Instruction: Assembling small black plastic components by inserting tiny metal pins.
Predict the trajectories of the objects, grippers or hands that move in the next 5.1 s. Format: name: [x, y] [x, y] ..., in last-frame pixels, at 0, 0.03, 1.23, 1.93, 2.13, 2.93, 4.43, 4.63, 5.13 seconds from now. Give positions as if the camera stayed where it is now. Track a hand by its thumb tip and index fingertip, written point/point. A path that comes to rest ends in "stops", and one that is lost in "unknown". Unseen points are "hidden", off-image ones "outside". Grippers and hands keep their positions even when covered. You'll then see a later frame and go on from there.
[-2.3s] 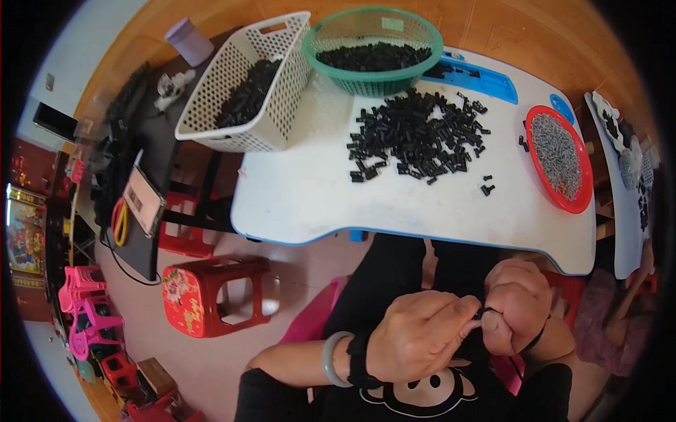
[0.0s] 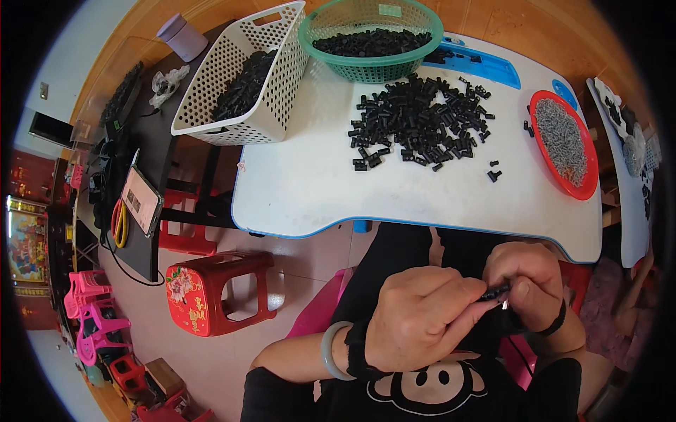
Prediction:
black plastic component: [494, 292] [495, 292] [491, 289] [488, 289] [491, 286] [484, 276] hidden hidden hidden
left hand: [484, 305]/[481, 289] [483, 305]/[480, 289] [479, 299]/[486, 271] [481, 302]/[488, 273] [484, 300]/[489, 271] [479, 287]/[482, 264] unknown
right hand: [512, 293]/[491, 290] [514, 291]/[491, 291] [503, 291]/[472, 288] [503, 286]/[464, 284] [514, 281]/[467, 281] [506, 262]/[451, 269] [492, 170]/[491, 160] [487, 167]/[486, 162] [516, 210]/[513, 201]

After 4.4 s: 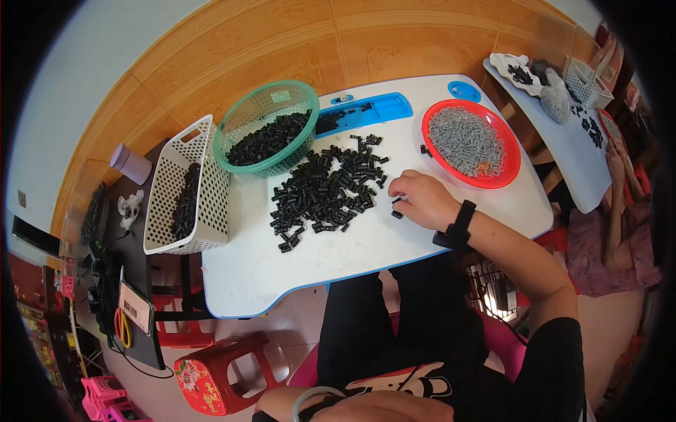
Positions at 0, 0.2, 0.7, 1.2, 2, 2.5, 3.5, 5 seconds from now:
black plastic sleeve: [397, 214] [397, 214] [397, 214] [405, 232] [426, 290] [413, 310] [404, 294] hidden
left hand: outside outside [396, 270]/[391, 266] [400, 228]/[399, 212] [417, 306]/[428, 276] [408, 316]/[402, 303] [401, 299]/[405, 291] [416, 301]/[415, 284]
right hand: [400, 206]/[396, 197] [395, 204]/[393, 201] [420, 236]/[415, 230] [451, 222]/[451, 220] [454, 222]/[454, 218] [457, 227]/[454, 224] [494, 176]/[493, 175] [424, 289]/[417, 288]

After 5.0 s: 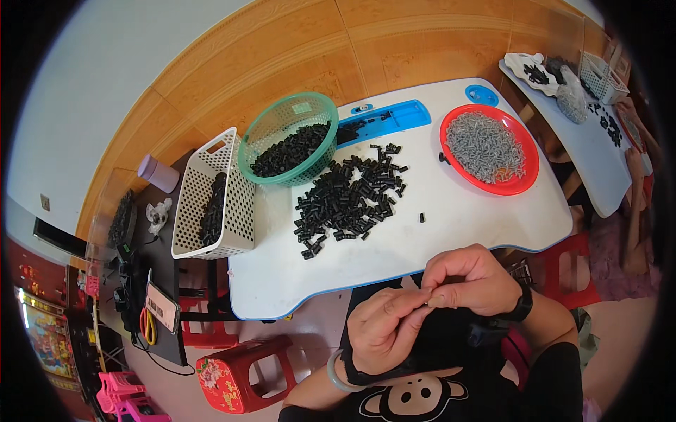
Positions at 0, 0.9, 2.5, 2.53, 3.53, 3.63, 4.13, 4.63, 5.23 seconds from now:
tiny metal spring pin: [429, 300] [407, 293] [397, 279] [396, 279] hidden hidden hidden [385, 262] [385, 261]
left hand: [426, 309]/[425, 293] [405, 303]/[399, 297] [388, 285]/[387, 282] [388, 285]/[388, 281] [382, 266]/[382, 265] [381, 266]/[380, 266] [379, 262]/[377, 260] [381, 265]/[379, 258] [379, 260]/[378, 259]
right hand: [433, 297]/[427, 296] [413, 296]/[407, 284] [403, 286]/[401, 282] [403, 285]/[402, 282] [389, 267]/[387, 266] stops

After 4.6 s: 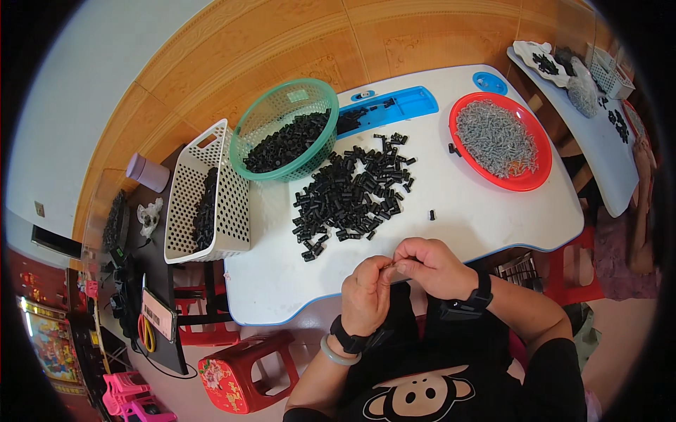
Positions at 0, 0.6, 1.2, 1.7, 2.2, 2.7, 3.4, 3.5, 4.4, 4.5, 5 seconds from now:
tiny metal spring pin: [393, 265] [393, 264] [394, 263] hidden hidden hidden hidden hidden [395, 259] [395, 258] [409, 281]
left hand: [388, 269]/[387, 261] [386, 263]/[385, 262] [390, 267]/[389, 265] [392, 266]/[391, 268] [392, 267]/[390, 269] [393, 266]/[390, 271] [390, 262]/[389, 261] [388, 260]/[387, 259] [369, 251]/[373, 247] [371, 256]/[375, 248] [394, 313]/[390, 291]
right hand: [399, 267]/[397, 266] [397, 269]/[397, 265] [400, 264]/[397, 264] [400, 268]/[399, 265] [402, 267]/[401, 266] [402, 267]/[400, 264] [399, 267]/[398, 260] [398, 267]/[398, 260] [401, 262]/[401, 258] [400, 261]/[401, 257] [419, 281]/[416, 277]

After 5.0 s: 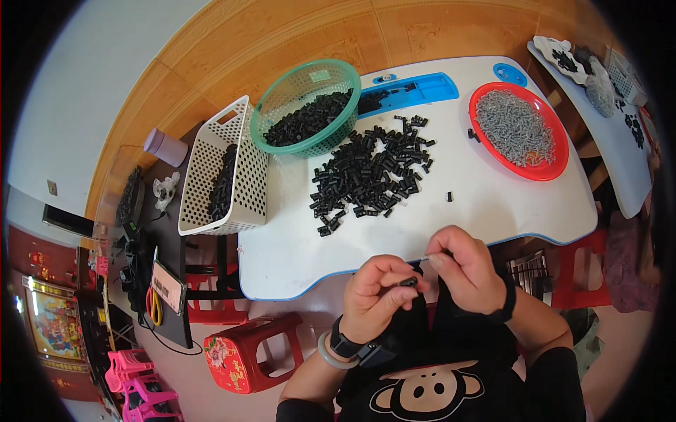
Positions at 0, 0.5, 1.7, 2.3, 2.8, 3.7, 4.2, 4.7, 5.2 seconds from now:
black plastic sleeve: [408, 282] [419, 312] [421, 314] [415, 313] stops
tiny metal spring pin: [425, 258] [431, 307] hidden hidden hidden hidden hidden hidden hidden
left hand: [407, 290]/[405, 268] [417, 326]/[415, 300] [428, 329]/[426, 313] [424, 328]/[414, 317] [424, 330]/[413, 320] [422, 329]/[407, 325] [422, 334]/[411, 326] [421, 334]/[408, 329] [422, 328]/[410, 325]
right hand: [435, 259]/[432, 255] [437, 309]/[438, 305] [448, 295]/[431, 279] [427, 309]/[413, 294] [424, 314]/[418, 299] [418, 319]/[415, 310] [425, 316]/[420, 305] [418, 318]/[414, 311] [420, 308]/[411, 305]

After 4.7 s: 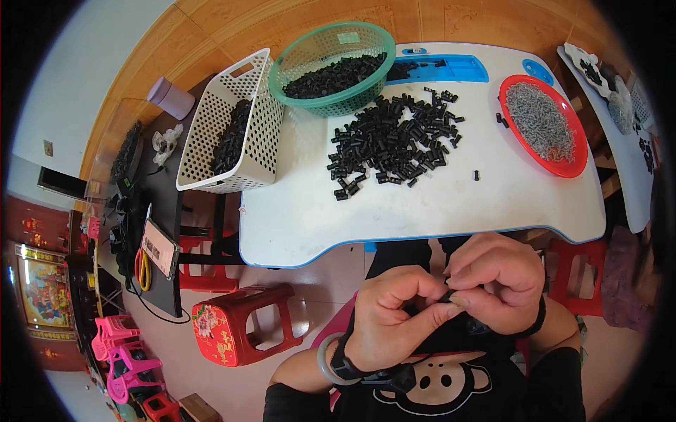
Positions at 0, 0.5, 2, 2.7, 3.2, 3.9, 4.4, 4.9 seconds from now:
black plastic sleeve: [445, 298] [447, 294] [391, 221] hidden hidden hidden hidden hidden
small black plastic plug: [476, 175] [476, 175] [476, 175] [476, 175] [475, 176] [454, 215] [457, 250] [466, 236]
left hand: [450, 312]/[439, 306] [452, 306]/[442, 302] [396, 230]/[390, 225] [213, 150]/[203, 146] [423, 233]/[421, 225] [448, 227]/[449, 211] [451, 256]/[448, 243] [458, 247]/[456, 238]
right hand: [454, 294]/[455, 285] [457, 283]/[447, 279] [449, 209]/[446, 214] [463, 198]/[462, 200] [483, 177]/[487, 166] [465, 216]/[455, 198] [481, 242]/[466, 234] [471, 222]/[469, 222]

